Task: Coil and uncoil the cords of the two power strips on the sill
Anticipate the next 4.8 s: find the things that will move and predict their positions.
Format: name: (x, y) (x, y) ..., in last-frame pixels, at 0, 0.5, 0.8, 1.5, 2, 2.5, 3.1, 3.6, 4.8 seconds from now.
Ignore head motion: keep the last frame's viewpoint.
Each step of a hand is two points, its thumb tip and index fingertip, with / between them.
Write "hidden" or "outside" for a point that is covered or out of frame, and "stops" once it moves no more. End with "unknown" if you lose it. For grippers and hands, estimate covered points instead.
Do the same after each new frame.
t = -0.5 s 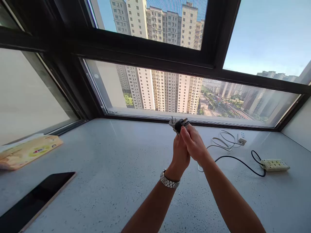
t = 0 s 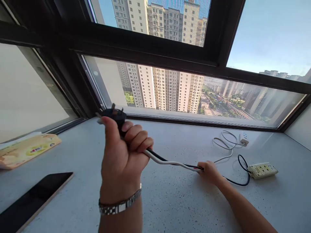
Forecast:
black and white power cords: (173, 163) (179, 155) (193, 156) (196, 154) (177, 156) (199, 166) (220, 148) (197, 138) (184, 148)
cream power strip: (263, 170) (277, 169) (284, 174) (284, 174) (284, 174) (300, 178) hidden outside (236, 172)
white power strip with blue sockets: (243, 138) (243, 138) (243, 138) (243, 138) (243, 138) (244, 141) (231, 145) stops
left hand: (103, 112)/(125, 133) (38, 125)/(83, 140) (133, 120)/(134, 133) (197, 147)/(192, 134) (217, 172)/(200, 173) (221, 172)/(202, 177) (251, 132)/(251, 136) (209, 102)/(213, 102) (164, 143)/(172, 136)
right hand: (197, 169)/(200, 173) (240, 153)/(245, 160) (244, 159)/(251, 165) (225, 164)/(229, 170) (213, 175)/(215, 179) (241, 151)/(239, 153) (186, 171)/(183, 158) (201, 182)/(203, 193) (239, 141)/(240, 144)

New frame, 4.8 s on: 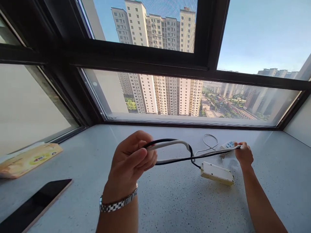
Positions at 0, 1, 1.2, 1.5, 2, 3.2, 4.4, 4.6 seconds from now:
black and white power cords: (177, 152) (188, 165) (192, 165) (194, 168) (198, 168) (202, 172) (198, 185) (197, 183)
cream power strip: (217, 173) (229, 167) stops
left hand: (144, 148)/(153, 142) (168, 137)/(187, 135) (172, 138)/(191, 133) (181, 146)/(193, 138) (190, 151)/(198, 137) (194, 169)/(202, 141) (180, 188)/(207, 159) (172, 183)/(204, 157)
right hand: (236, 142)/(237, 145) (223, 148)/(226, 153) unknown

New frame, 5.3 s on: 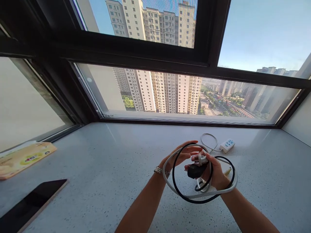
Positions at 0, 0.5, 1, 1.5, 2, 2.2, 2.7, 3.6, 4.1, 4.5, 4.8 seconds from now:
black and white power cords: (199, 173) (215, 163) (209, 167) (209, 166) (208, 165) (208, 163) (200, 161) (188, 167) stops
left hand: (190, 155)/(197, 146) (197, 144)/(197, 140) (207, 160)/(208, 151) (208, 160)/(205, 144) (207, 153)/(206, 147) (206, 153)/(204, 146) (195, 149)/(191, 145) (185, 150)/(179, 157) (182, 149)/(179, 149) (186, 153)/(183, 153) (184, 154)/(182, 153)
right hand: (206, 152)/(199, 155) (218, 142)/(215, 144) (205, 150)/(202, 148) (207, 147)/(203, 149) (207, 146)/(205, 148) (210, 144)/(210, 149) (207, 145)/(208, 149) (202, 158)/(203, 155) (206, 163)/(203, 154) (210, 166)/(207, 153) (211, 157)/(212, 149)

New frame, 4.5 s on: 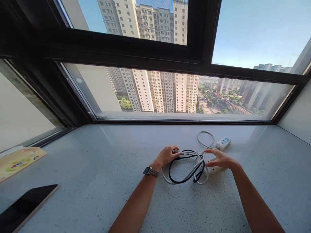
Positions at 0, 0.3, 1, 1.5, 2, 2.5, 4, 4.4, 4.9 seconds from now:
black and white power cords: (185, 167) (185, 168) (182, 166) (174, 164) (177, 165) (177, 165) (158, 160) (135, 153) (96, 143)
cream power strip: (215, 168) (215, 168) (215, 165) (214, 165) (214, 165) (215, 165) (199, 161) (175, 148) (132, 145)
white power strip with blue sockets: (224, 143) (224, 143) (224, 143) (224, 143) (218, 148) (218, 150) (187, 149) (164, 140) (137, 137)
left hand: (182, 152)/(179, 152) (181, 153)/(179, 153) (182, 152)/(181, 146) (210, 180)/(209, 159) (208, 174)/(212, 174) (205, 174)/(210, 170) (202, 168)/(203, 152) (178, 152)/(179, 141) (156, 154)/(156, 147)
right hand: (206, 164)/(203, 151) (207, 155)/(208, 148) (217, 146)/(221, 142) (214, 150)/(217, 146) (215, 147)/(218, 142) (218, 147)/(221, 145) (214, 146)/(217, 155) (211, 147)/(216, 157) (208, 149)/(214, 157)

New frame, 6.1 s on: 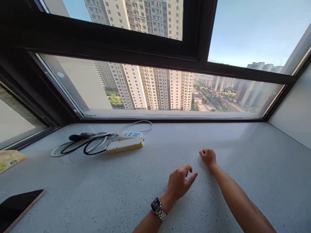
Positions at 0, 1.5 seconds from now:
left hand: (196, 172)/(192, 175) (223, 168)/(228, 174)

